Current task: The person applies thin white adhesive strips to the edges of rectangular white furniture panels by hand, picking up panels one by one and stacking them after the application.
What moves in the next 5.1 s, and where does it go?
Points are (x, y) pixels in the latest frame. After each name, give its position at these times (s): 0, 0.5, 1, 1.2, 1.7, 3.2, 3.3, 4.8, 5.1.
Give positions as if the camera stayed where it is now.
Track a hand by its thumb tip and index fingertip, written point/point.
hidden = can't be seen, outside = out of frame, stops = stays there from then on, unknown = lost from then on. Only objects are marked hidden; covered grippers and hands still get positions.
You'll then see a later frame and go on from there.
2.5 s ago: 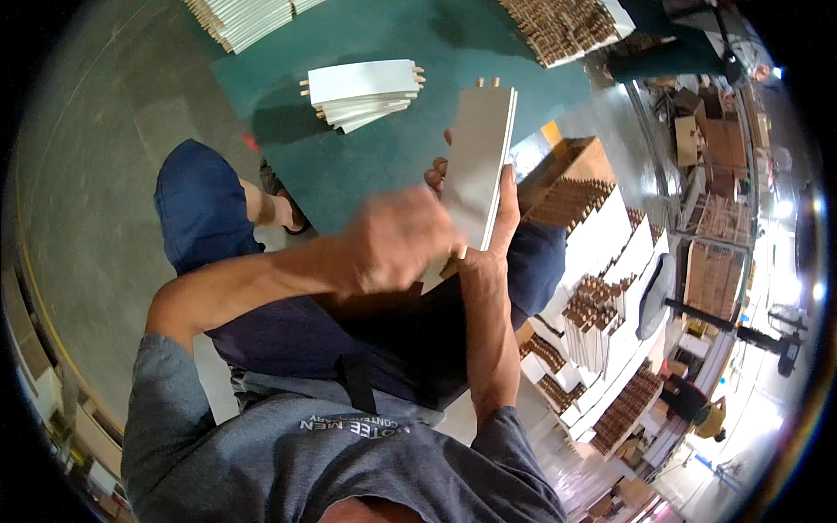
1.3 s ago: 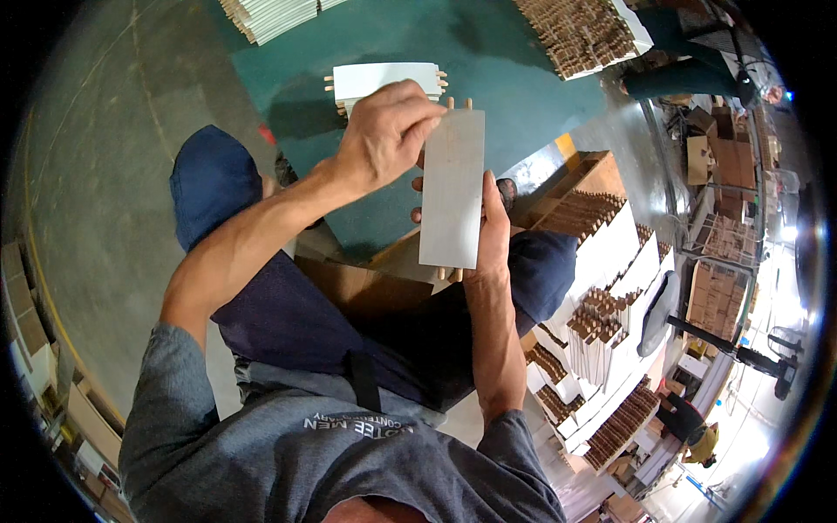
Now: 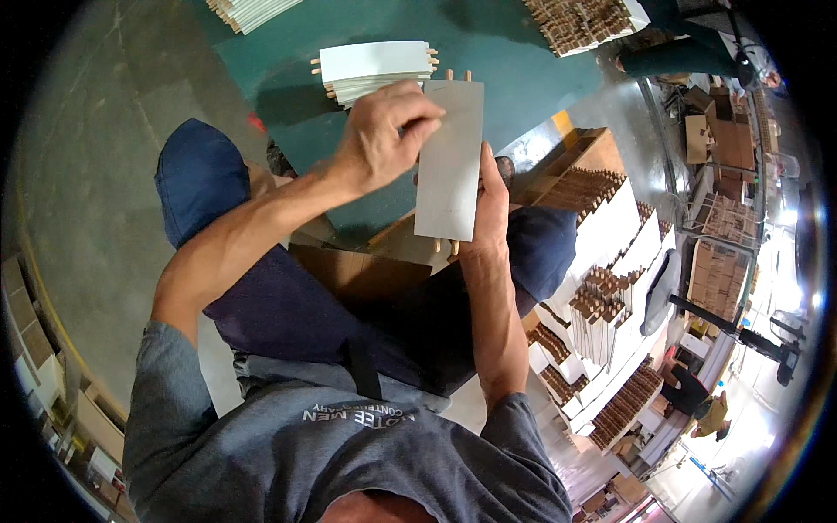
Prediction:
thin metal scraper blade: (447, 118) (460, 183) (435, 92) hidden hidden (271, 19) (277, 20) (334, 143) (337, 172)
white panel with dowels: (449, 161) (462, 153) (441, 166) (439, 171) (446, 165) (378, 64) (380, 64) (369, 56) (369, 56)
left hand: (440, 146)/(444, 141) (446, 194)/(445, 188) (427, 111)/(422, 106) (430, 132)/(425, 126) (441, 147)/(438, 138) (270, 14)/(275, 10) (273, 14)/(277, 11) (338, 137)/(339, 137) (340, 164)/(339, 166)
right hand: (491, 149)/(447, 136) (499, 137)/(454, 116) (477, 147)/(429, 137) (470, 155)/(428, 142) (479, 149)/(435, 138) (423, 70)/(413, 77) (423, 67)/(412, 74) (525, 355)/(510, 355) (529, 346)/(521, 342)

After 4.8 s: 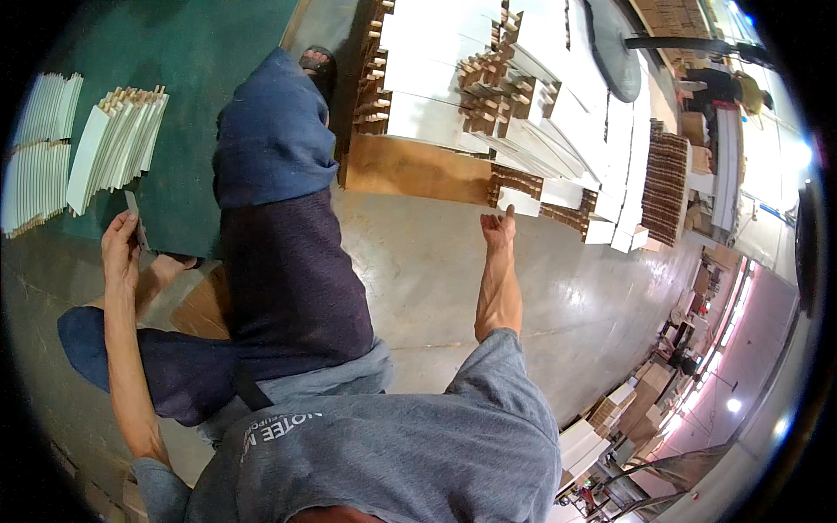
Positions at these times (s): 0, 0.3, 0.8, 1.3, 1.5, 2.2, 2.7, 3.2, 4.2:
thin metal scraper blade: (136, 220) (154, 235) (152, 222) (151, 192) (116, 176) (71, 155) hidden hidden (57, 194)
white panel with dowels: (519, 201) (518, 206) (520, 207) (602, 220) (552, 31) (102, 191) (113, 188) (111, 170) (107, 175)
left hand: (133, 214)/(135, 212) (149, 229)/(152, 229) (150, 219)/(155, 214) (147, 185)/(151, 178) (112, 174)/(116, 166) (71, 168)/(72, 160) (89, 174)/(86, 166) (104, 190)/(106, 176) (60, 204)/(61, 199)
right hand: (510, 204)/(497, 212) (506, 192)/(497, 193) (513, 220)/(506, 215) (578, 247)/(574, 205) (547, 110)/outside (115, 145)/(110, 175) (131, 140)/(122, 174) (136, 122)/(122, 152) (111, 153)/(127, 143)

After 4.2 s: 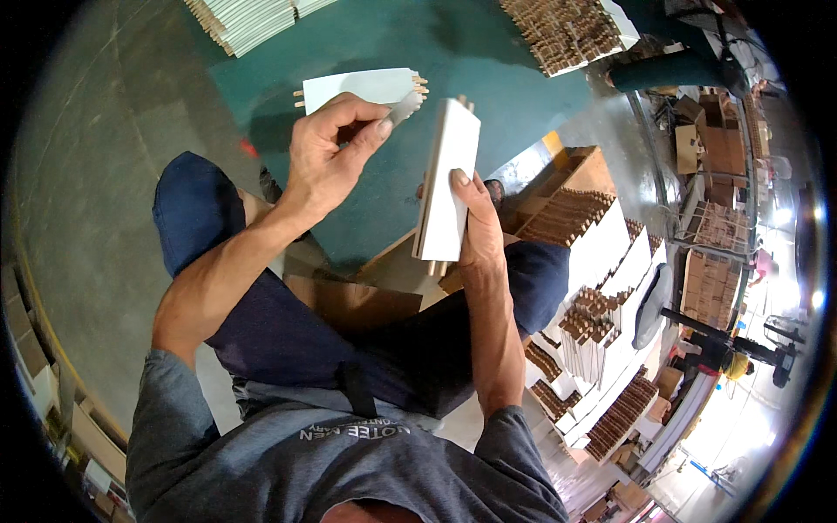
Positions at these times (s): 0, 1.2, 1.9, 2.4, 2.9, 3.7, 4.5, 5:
thin metal scraper blade: (396, 115) hidden (450, 229) (417, 222) (403, 195) (338, 197) (326, 207) (375, 193)
white panel with dowels: (447, 180) (442, 177) (426, 163) (363, 88) stops
white panel with dowels: hidden hidden hidden hidden hidden (524, 373) (522, 377) (568, 394)
left hand: (391, 126)/(390, 121) (437, 236)/(454, 231) (428, 240)/(435, 226) (403, 242)/(405, 220) (396, 200)/(400, 196) (342, 192)/(342, 187) (326, 208)/(323, 204) (379, 191)/(377, 186)
right hand: (462, 172)/(441, 157) (479, 159)/(437, 146) (461, 156)/(438, 162) (415, 94)/(404, 110) (553, 199)/(541, 190) (509, 380)/(500, 380) (514, 377)/(509, 373) (539, 410)/(559, 383)

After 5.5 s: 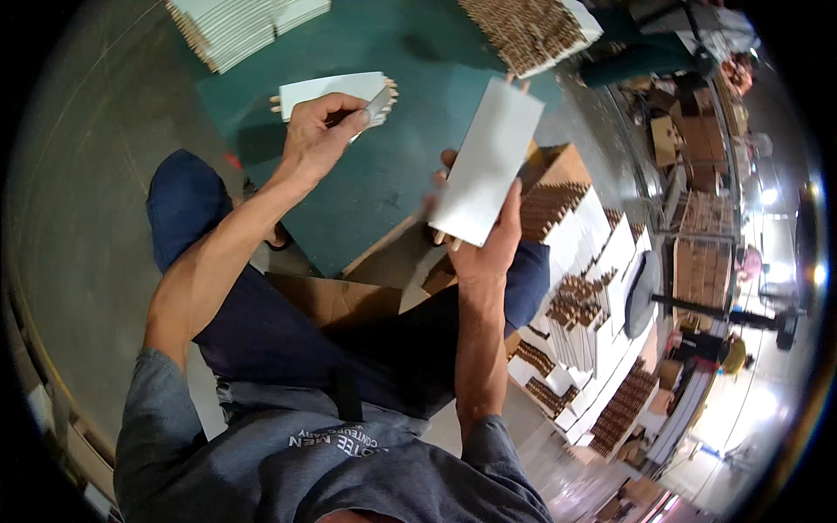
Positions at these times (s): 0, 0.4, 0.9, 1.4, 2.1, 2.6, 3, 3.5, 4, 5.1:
thin metal scraper blade: (370, 111) (364, 103) hidden hidden (356, 122) (365, 126) (372, 128) (380, 131) (404, 190) (364, 110)
white panel with dowels: (487, 162) (375, 177) (401, 166) (398, 169) (395, 176) (386, 190) (386, 192) (384, 191) (388, 192) (369, 193)
left hand: (368, 115)/(367, 110) (356, 106)/(360, 100) (401, 214)/(408, 212) (386, 179)/(401, 173) (351, 132)/(351, 125) (380, 163)/(382, 154) (387, 169)/(390, 162) (375, 147)/(374, 145) (392, 183)/(389, 181) (358, 122)/(357, 122)
right hand: (516, 184)/(474, 150) (413, 180)/(369, 174) (433, 176)/(394, 167) (436, 180)/(405, 171) (431, 182)/(405, 152) (429, 186)/(385, 182) (430, 183)/(392, 180) (428, 181)/(389, 177) (436, 186)/(398, 182) (420, 184)/(379, 171)

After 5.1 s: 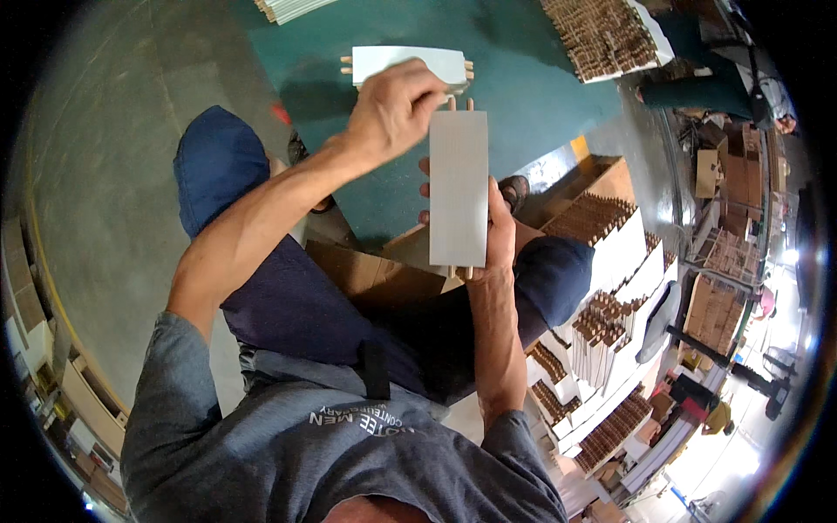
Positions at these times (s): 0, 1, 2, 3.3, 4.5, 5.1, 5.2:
thin metal scraper blade: (449, 90) hidden (314, 14) hidden (348, 119) (375, 148) (376, 149)
white panel with dowels: (459, 188) (486, 174) (356, 53) (408, 57) (402, 58) (396, 46) (394, 52)
left hand: (440, 101)/(438, 101) (463, 166)/(460, 159) (315, 12)/(321, 5) (383, 103)/(385, 102) (336, 120)/(333, 121) (332, 139)/(332, 136) (331, 138)/(333, 134)
right hand: (492, 179)/(452, 157) (523, 168)/(488, 145) (460, 96)/(450, 102) (472, 100)/(443, 66) (432, 96)/(402, 64) stops

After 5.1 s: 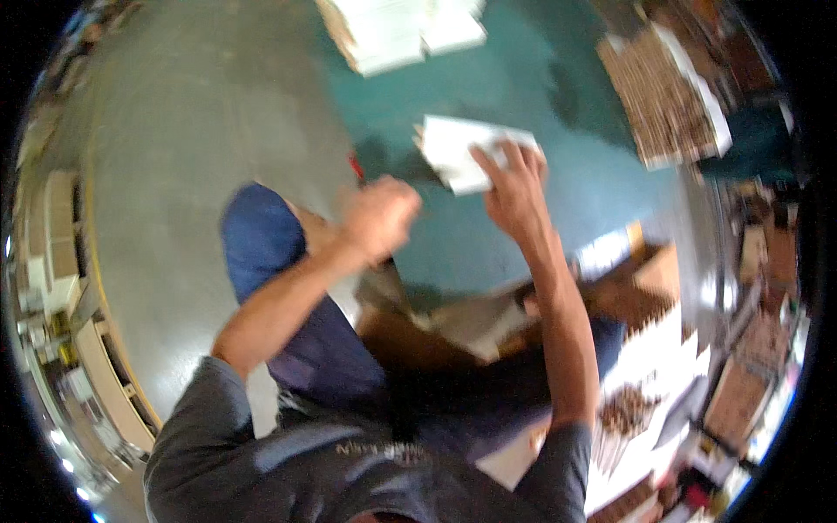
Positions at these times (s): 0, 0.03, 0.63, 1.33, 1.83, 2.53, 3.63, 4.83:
thin metal scraper blade: (445, 237) (446, 238) (461, 260) (421, 237) (401, 254) (421, 262) (567, 202) (558, 189)
white panel with dowels: (479, 144) (477, 150) (485, 162) stops
white panel with dowels: hidden hidden hidden (541, 456) (541, 456) (539, 466) (669, 289) (554, 267)
left hand: (408, 222)/(409, 220) (407, 221)/(410, 217) (450, 257)/(446, 257) (419, 235)/(421, 235) (399, 253)/(400, 253) (414, 265)/(418, 263) (564, 206)/(567, 200) (549, 193)/(554, 186)
right hand: (507, 194)/(484, 160) (508, 197)/(485, 163) (616, 378)/(633, 354) (494, 453)/(494, 451) (532, 436)/(528, 442) (529, 465)/(532, 460) (686, 312)/(668, 263) (579, 262)/(535, 241)

